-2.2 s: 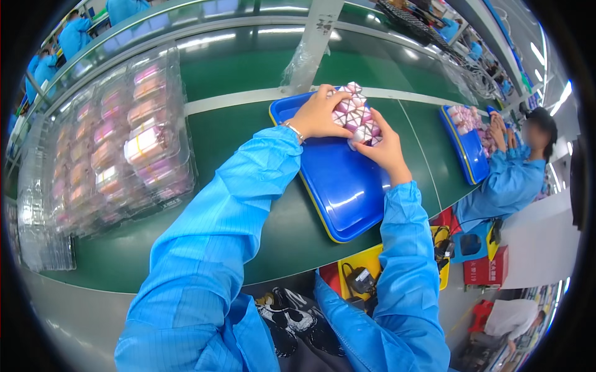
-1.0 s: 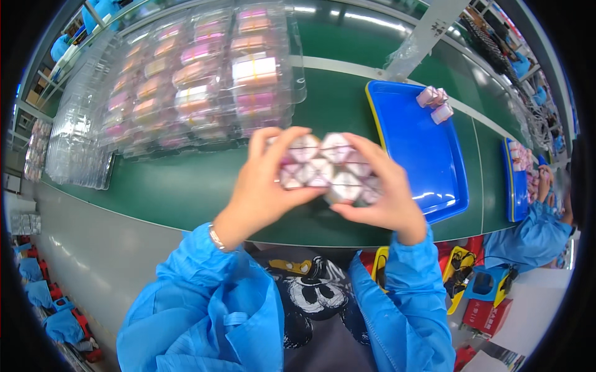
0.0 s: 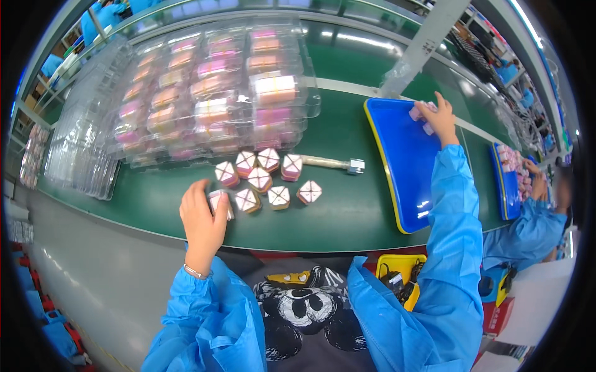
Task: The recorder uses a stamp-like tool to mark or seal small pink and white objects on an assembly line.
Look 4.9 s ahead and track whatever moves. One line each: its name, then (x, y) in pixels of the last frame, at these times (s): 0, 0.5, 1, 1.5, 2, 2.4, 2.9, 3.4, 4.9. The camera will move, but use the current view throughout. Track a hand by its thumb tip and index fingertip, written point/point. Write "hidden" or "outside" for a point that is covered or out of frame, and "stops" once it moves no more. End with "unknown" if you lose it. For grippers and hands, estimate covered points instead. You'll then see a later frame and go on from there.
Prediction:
stamp tool with pale handle and metal head: (328, 163) (328, 163) (328, 163) (328, 163) (328, 163) (341, 155) (391, 192) (371, 202) (368, 201)
pink and white banded bundle: (309, 193) (309, 193) (309, 193) (309, 193) (343, 219) (350, 213) (355, 208) (348, 210) (349, 212)
pink and white banded bundle: (431, 126) (414, 127) (390, 130) (358, 135) stops
banded bundle with flat white end: (221, 204) (206, 190) (212, 185) stops
pair of peach and white banded bundles: (422, 111) (422, 109) (332, 121) stops
left hand: (223, 198)/(208, 182) (219, 193)/(201, 177) (230, 211)/(207, 186) (311, 205)/(306, 180) (342, 232)/(338, 204) (366, 228)/(356, 191) (365, 219)/(359, 201) (364, 223)/(359, 204) (360, 225)/(357, 210)
right hand: (417, 105)/(436, 93) (413, 101)/(426, 96) (323, 131)/(329, 102) (401, 200)/(412, 183) (374, 168)/(374, 150) (345, 164)/(342, 147) (409, 178)/(397, 172) (368, 183)/(367, 174) (368, 182)/(376, 201)

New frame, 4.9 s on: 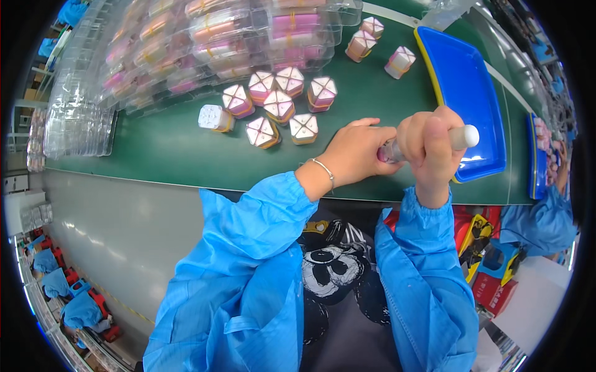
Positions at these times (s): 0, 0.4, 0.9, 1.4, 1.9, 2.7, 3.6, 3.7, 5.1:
stamp tool with pale handle and metal head: (430, 144) (431, 150) (431, 147) (474, 144) (417, 139) (454, 137) (413, 152) (411, 152) (400, 152)
pink and white banded bundle: (386, 153) (384, 154) (383, 153) (386, 148) (384, 154) (430, 127) hidden hidden (438, 128)
white banded bundle: (304, 128) (304, 128) (304, 128) (304, 128) (304, 128) (364, 166) (361, 156) (361, 157) (355, 164)
left hand: (397, 170)/(393, 151) (395, 169)/(391, 151) (396, 170)/(392, 152) (400, 167)/(392, 144) (369, 110)/(372, 114) (361, 178)/(369, 149) (384, 171)/(365, 127) (385, 172)/(365, 128) (369, 173)/(371, 150)
right hand: (424, 118)/(430, 145) (420, 133)/(426, 154) (420, 127)/(431, 151) (515, 130)/(499, 146) (384, 134)/(380, 126) (447, 131)/(450, 101) (409, 113)/(393, 98) (406, 114)/(390, 98) (383, 119)/(375, 105)

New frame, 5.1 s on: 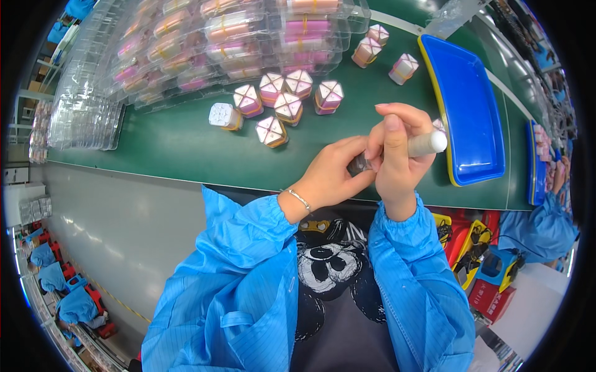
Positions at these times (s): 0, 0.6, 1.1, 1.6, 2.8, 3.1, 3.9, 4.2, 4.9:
stamp tool with pale handle and metal head: (402, 152) (436, 131) (426, 153) (448, 149) (407, 117) (372, 114) (367, 116) (415, 126) (454, 167)
pink and white banded bundle: (438, 127) (438, 127) (438, 127) (438, 127) (438, 127) (438, 127) (438, 127) (434, 130) (424, 137)
white banded bundle: (359, 165) (361, 160) (378, 147) (415, 133) outside hidden hidden hidden hidden
pink and white banded bundle: (328, 97) (328, 97) (328, 97) (328, 97) (328, 97) (328, 97) (328, 97) (328, 97) (361, 122)
left hand: (372, 174)/(374, 152) (354, 141)/(368, 124) (343, 139)/(330, 110) (349, 120)/(336, 83) outside unknown
right hand: (387, 121)/(380, 107) (417, 104)/(407, 107) (396, 160)/(398, 135) (424, 145)/(429, 123) (390, 113)/(391, 100) (359, 115)/(365, 100) (356, 123)/(365, 103) (385, 127)/(402, 92) (446, 146)/(440, 120)

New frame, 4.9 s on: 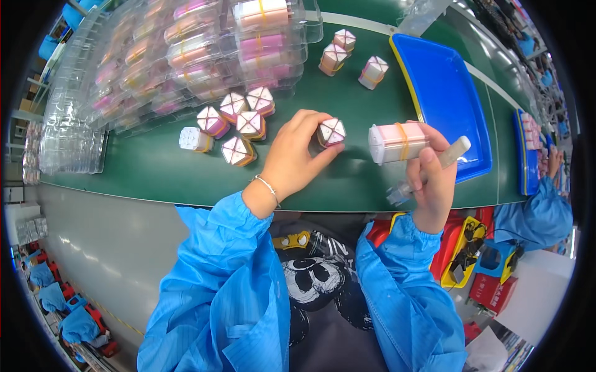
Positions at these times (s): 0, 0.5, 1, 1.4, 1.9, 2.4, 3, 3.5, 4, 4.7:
stamp tool with pale handle and metal head: (431, 170) (444, 164) (414, 124) (364, 118) (364, 116) (362, 118) (353, 119) (421, 147) (453, 161) (361, 155)
pink and white banded bundle: (398, 142) (406, 140) (409, 141) (412, 141) (412, 141) (412, 141) (412, 141) (412, 141) (412, 141) hidden
pink and white banded bundle: (330, 133) (335, 136) (333, 138) (327, 143) (329, 141) (329, 140) (329, 149) (398, 136) (390, 133) hidden
pink and white banded bundle: (372, 73) (372, 73) (372, 73) (372, 73) (372, 73) (372, 73) (372, 73) (372, 73) (352, 99) (329, 165)
left hand: (337, 148)/(330, 120) (340, 152)/(334, 121) (337, 156)/(332, 126) (343, 156)/(336, 125) (341, 155)/(333, 125) (339, 155)/(332, 123) (317, 127)/(321, 115) (378, 97)/(371, 66) (359, 114)/(351, 74) (347, 178)/(337, 154)
right hand: (420, 149)/(413, 122) (415, 160)/(420, 131) (429, 98)/(398, 94) (361, 83)/(345, 97) (351, 77)/(346, 109) (356, 79)/(350, 108) (326, 123)/(338, 133) (403, 151)/(398, 122) (445, 136)/(440, 114) (347, 144)/(325, 129)

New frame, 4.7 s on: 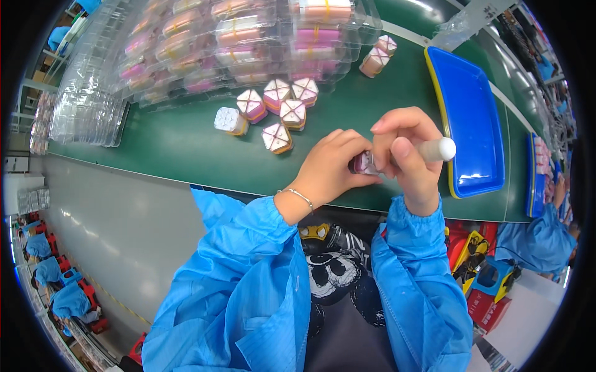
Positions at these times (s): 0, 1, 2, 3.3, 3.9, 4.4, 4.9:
stamp tool with pale handle and metal head: (408, 156) (407, 156) (407, 130) (421, 158) (407, 162) stops
pink and white banded bundle: (277, 139) (277, 139) (277, 139) (366, 167) stops
left hand: (375, 178)/(370, 154) (376, 182)/(373, 154) (374, 172)/(362, 131) (370, 182)/(368, 153) stops
right hand: (398, 144)/(377, 128) (395, 153)/(388, 151) (383, 125)/(385, 127) (425, 134)/(403, 123) (400, 134)/(386, 137) (394, 138)/(384, 141) (390, 133)/(384, 140)

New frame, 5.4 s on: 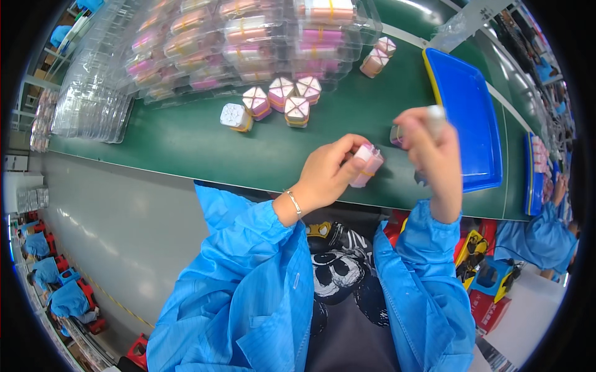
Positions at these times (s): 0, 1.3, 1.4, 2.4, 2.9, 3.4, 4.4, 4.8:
stamp tool with pale handle and metal head: (430, 139) (440, 150) (434, 148) (403, 149) (401, 150) (463, 147) (405, 137) (448, 151)
pink and white banded bundle: (297, 112) (363, 155) (362, 156) (361, 161) (362, 161) (365, 155) (385, 130) (387, 128)
banded bundle with flat white end: (236, 117) (236, 117) (236, 117) (236, 117) (236, 117) (236, 117) (235, 118) (359, 158)
left hand: (368, 162)/(365, 146) (373, 169)/(360, 139) (374, 170)/(361, 141) (376, 171)/(361, 152) (372, 172)/(367, 147) (379, 174)/(366, 143) (255, 123)/(230, 106) (362, 173)/(355, 146)
right hand: (407, 120)/(404, 128) (463, 121)/(432, 112) (453, 117)/(422, 110) (398, 116)/(389, 139) (387, 118)/(384, 145) (483, 115)/(468, 128) (398, 136)/(393, 116) (459, 118)/(438, 107)

